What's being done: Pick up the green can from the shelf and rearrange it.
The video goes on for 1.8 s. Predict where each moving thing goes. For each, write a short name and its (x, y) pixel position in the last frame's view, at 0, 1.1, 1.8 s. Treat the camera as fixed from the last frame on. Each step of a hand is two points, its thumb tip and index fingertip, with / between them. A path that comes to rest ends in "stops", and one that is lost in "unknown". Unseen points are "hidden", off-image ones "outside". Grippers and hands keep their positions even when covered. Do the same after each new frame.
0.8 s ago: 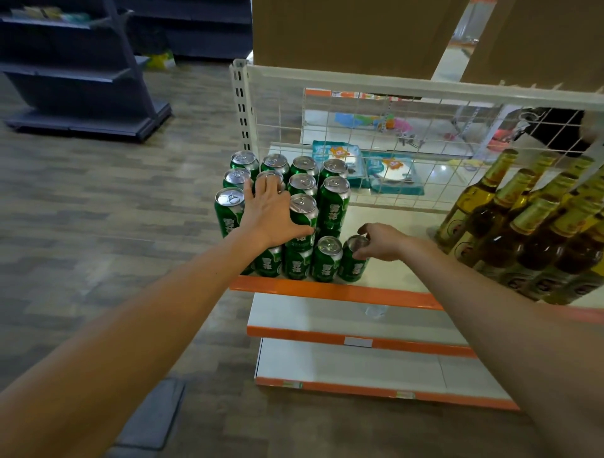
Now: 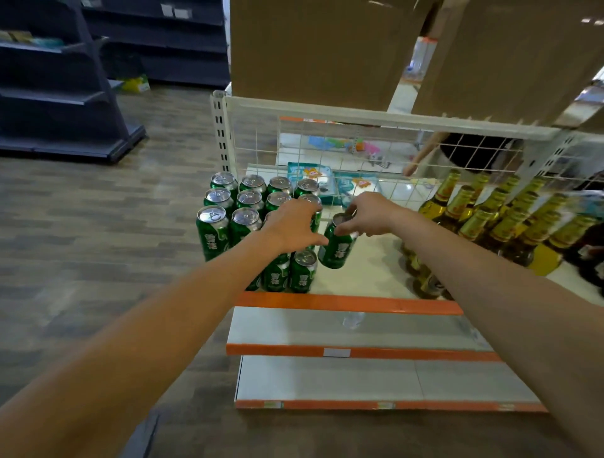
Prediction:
green beer can: (337, 243) (309, 236) (309, 236)
left hand: (329, 240)/(320, 205) (317, 243)/(304, 215) (314, 239)/(305, 217)
right hand: (334, 231)/(347, 225) (330, 254)/(341, 245) (299, 282)/(310, 268)

